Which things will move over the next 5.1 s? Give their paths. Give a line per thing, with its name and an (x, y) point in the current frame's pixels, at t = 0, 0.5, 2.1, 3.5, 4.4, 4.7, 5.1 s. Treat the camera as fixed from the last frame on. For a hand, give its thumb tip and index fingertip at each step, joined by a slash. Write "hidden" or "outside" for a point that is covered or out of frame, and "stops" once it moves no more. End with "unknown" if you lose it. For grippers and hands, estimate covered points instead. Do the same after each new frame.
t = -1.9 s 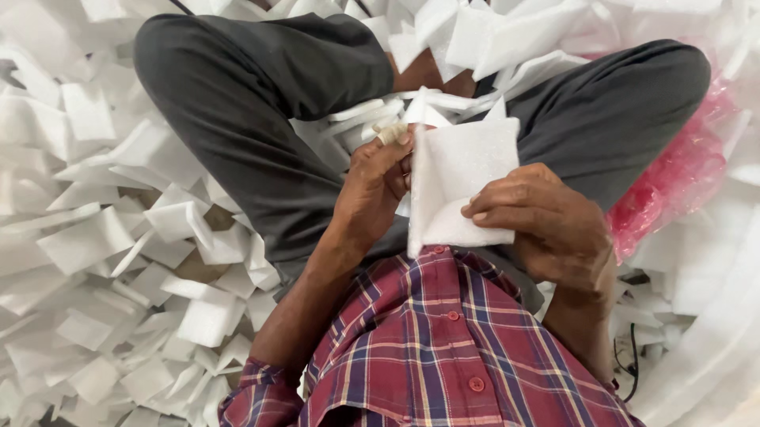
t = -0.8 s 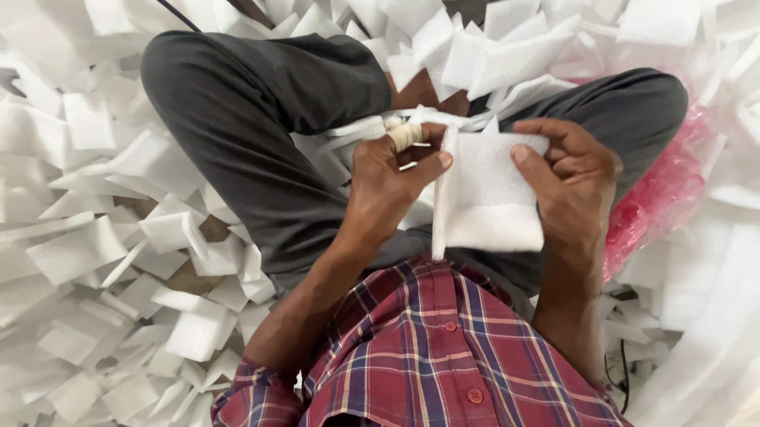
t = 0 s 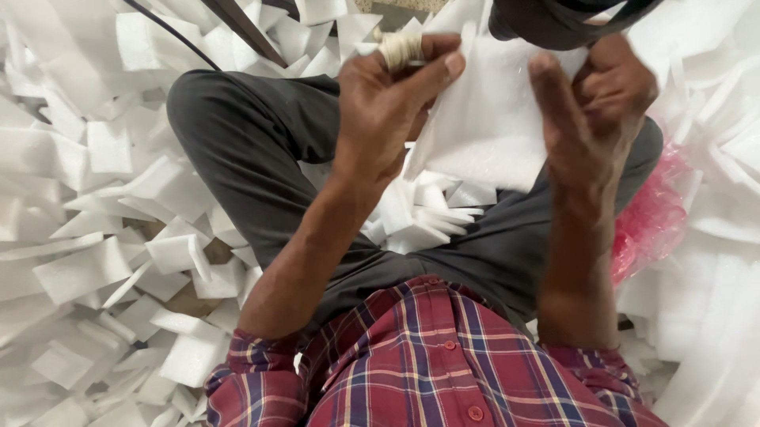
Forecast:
white foam corner piece: (487, 113) (465, 207) hidden hidden hidden hidden hidden
folded white foam piece: hidden hidden hidden hidden (422, 204) (482, 182) (469, 179)
bunch of white foam pieces: hidden hidden hidden (458, 152) (460, 103) stops
left hand: (449, 67)/(453, 49) (441, 165)/(448, 152) (386, 171)/(403, 168) (415, 185)/(401, 126) (388, 196)/(391, 175) (384, 136)/(376, 118) (372, 68)/(373, 56)
right hand: (539, 54)/(555, 73) (511, 183)/(517, 167) unknown

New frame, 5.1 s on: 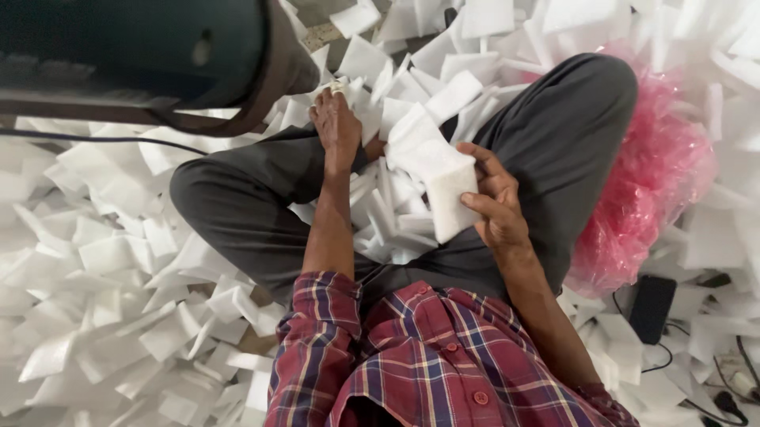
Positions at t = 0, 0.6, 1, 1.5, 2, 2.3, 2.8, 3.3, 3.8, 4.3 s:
folded white foam piece: (449, 193) (437, 202) (428, 208) (426, 205) (421, 206) (417, 207) (413, 193) (404, 99) (409, 144) (423, 188)
flat white foam square: hidden (352, 211) (379, 220) (382, 220) (386, 223) (380, 218) (374, 207) (360, 123) (374, 151) (389, 192)
left hand: (345, 109)/(341, 98) (349, 198)/(336, 182) (372, 212)/(377, 184) (378, 213)/(371, 184) (375, 217)/(373, 185) (374, 214)/(370, 181) (304, 252)/(351, 156) (274, 158)/(342, 86) (334, 170)/(353, 106) (404, 200)/(369, 152)
right hand: (466, 199)/(462, 147) (447, 208)/(459, 155) (436, 211)/(450, 157) (432, 212)/(452, 156) (429, 210)/(448, 154) (424, 213)/(442, 154) (420, 196)/(436, 135) (399, 103)/(422, 29) (407, 146)/(421, 83) (421, 191)/(434, 139)

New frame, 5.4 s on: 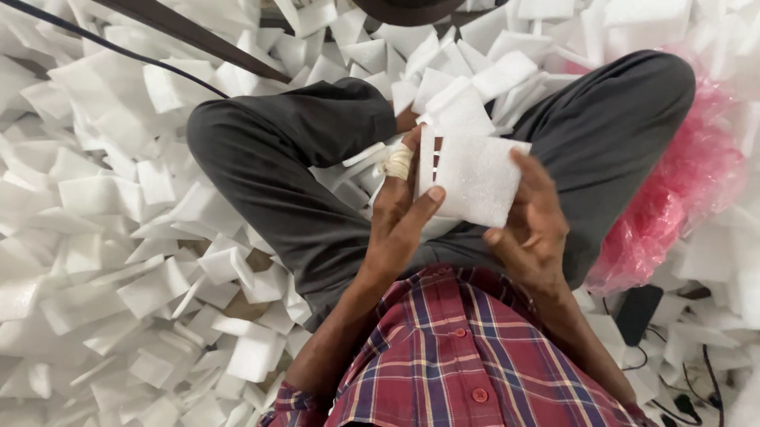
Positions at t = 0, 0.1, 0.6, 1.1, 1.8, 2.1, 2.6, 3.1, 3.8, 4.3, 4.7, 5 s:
folded white foam piece: (481, 180) (485, 187) (476, 184) (474, 140) (463, 98) (460, 145) (466, 150) (468, 70) (441, 113) (419, 171) (498, 178) hidden
flat white foam square: (425, 166) (430, 173) (435, 176) (429, 145) (422, 102) (428, 146) (433, 154) (428, 74) (399, 110) (385, 176) (461, 189) hidden
left hand: (439, 191)/(420, 130) (442, 201)/(422, 137) (443, 197)/(427, 138) (362, 166)/(408, 103) (479, 143)/(412, 54) (475, 188)/(422, 107) (474, 196)/(424, 119) (430, 134)/(416, 107) (413, 171)/(396, 155) (383, 181)/(379, 152) (396, 173)/(397, 171) (405, 153)/(406, 152)
right hand: (481, 227)/(517, 154) (488, 207)/(527, 141) (478, 178)/(495, 146) (470, 129)/(476, 98) (462, 85)/(468, 59) (499, 102)/(466, 110) (507, 127)/(484, 114) (488, 119)/(477, 112) (471, 162)/(467, 157) (462, 210)/(443, 204) (533, 151)/(524, 130) outside

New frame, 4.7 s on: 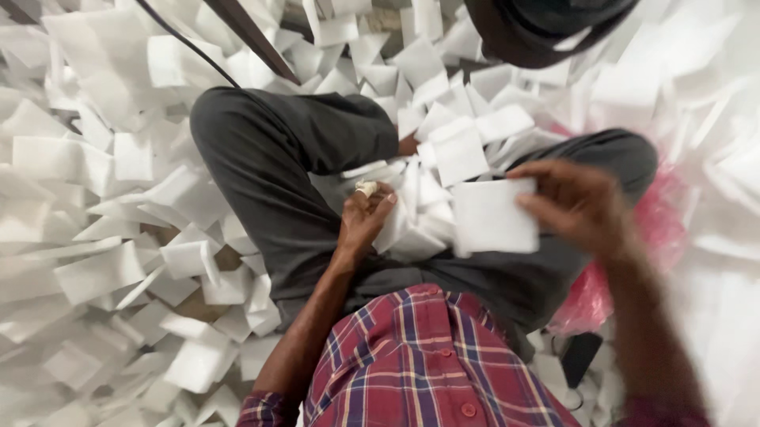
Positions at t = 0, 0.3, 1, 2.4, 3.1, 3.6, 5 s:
bunch of white foam pieces: (457, 148) (457, 148) (487, 151) hidden hidden hidden hidden
folded white foam piece: hidden hidden hidden (457, 133) (476, 189) (468, 208) (486, 159)
flat white foam square: hidden hidden hidden (382, 159) (394, 143) (438, 170) hidden
left hand: (391, 194)/(392, 191) (401, 175)/(402, 174) (445, 163)/(452, 138) (367, 158)/(364, 152) (382, 164)/(374, 160) (438, 192)/(430, 157) (410, 141)/(438, 138)
right hand: (532, 196)/(525, 175) outside (488, 129)/(499, 88) (467, 130)/(469, 107) (495, 198)/(500, 175) (443, 233)/(462, 180) (521, 167)/(528, 154)

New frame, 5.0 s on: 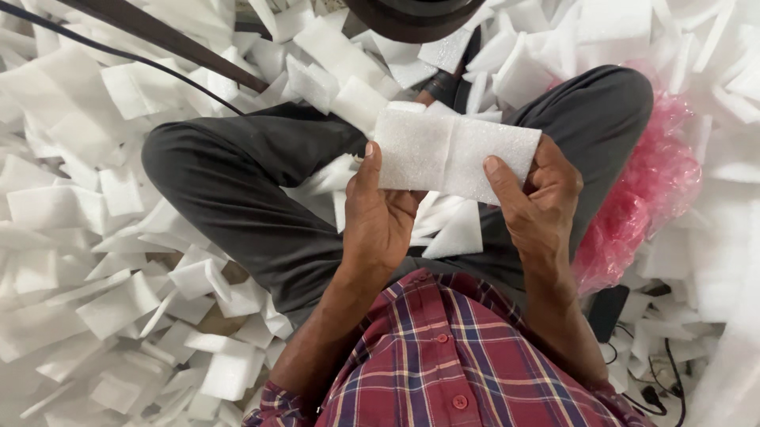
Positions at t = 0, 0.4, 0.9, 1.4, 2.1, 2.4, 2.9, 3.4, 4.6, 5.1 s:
folded white foam piece: (454, 154) (424, 99) (430, 87) (443, 152) (453, 162) (466, 172) (457, 202) (475, 164) (457, 179) (490, 220)
left hand: (367, 148)/(402, 137) (329, 95)/(370, 84) (367, 87)/(390, 131) (400, 155)/(417, 171) (410, 170)/(409, 125) (445, 213)/(435, 128) (453, 248)/(427, 161) (463, 209)/(434, 129) (443, 219)/(428, 151) (443, 243)/(438, 175)
right hand: (492, 157)/(499, 142) (471, 94)/(486, 99) (453, 90)/(452, 87) (456, 155)/(446, 140) (457, 164)/(445, 152) (481, 169)/(455, 156) (496, 171)/(469, 159) (479, 143)/(474, 127) (453, 155)/(449, 146) (505, 211)/(490, 182)

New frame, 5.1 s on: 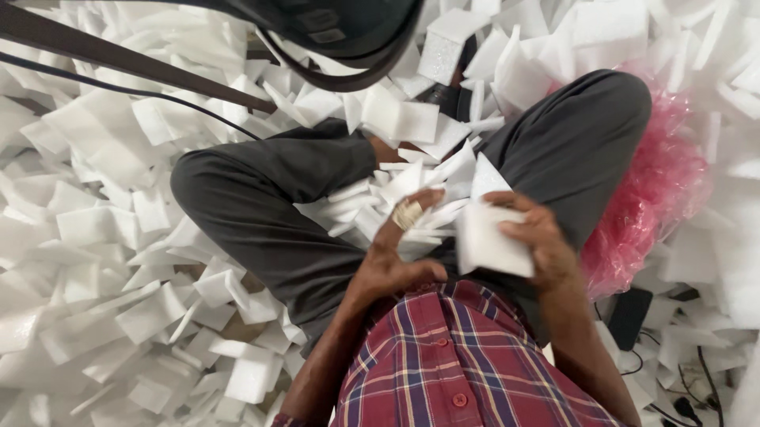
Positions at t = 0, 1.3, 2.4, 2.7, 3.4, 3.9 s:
folded white foam piece: (494, 240) (475, 184) (460, 198) (465, 197) (457, 197) (456, 190)
flat white foam square: hidden (426, 189) (424, 212) (426, 210) (414, 202) (418, 192)
left hand: (446, 267)/(436, 202) (414, 172)/(426, 151) (408, 192)/(420, 171) (428, 215)/(418, 174) (425, 217)/(405, 167) (432, 213)/(409, 161)
right hand: (507, 230)/(491, 202) (479, 197)/(513, 142) (462, 209)/(492, 156) (465, 206)/(495, 152) (459, 206)/(486, 151) (457, 201)/(487, 144)

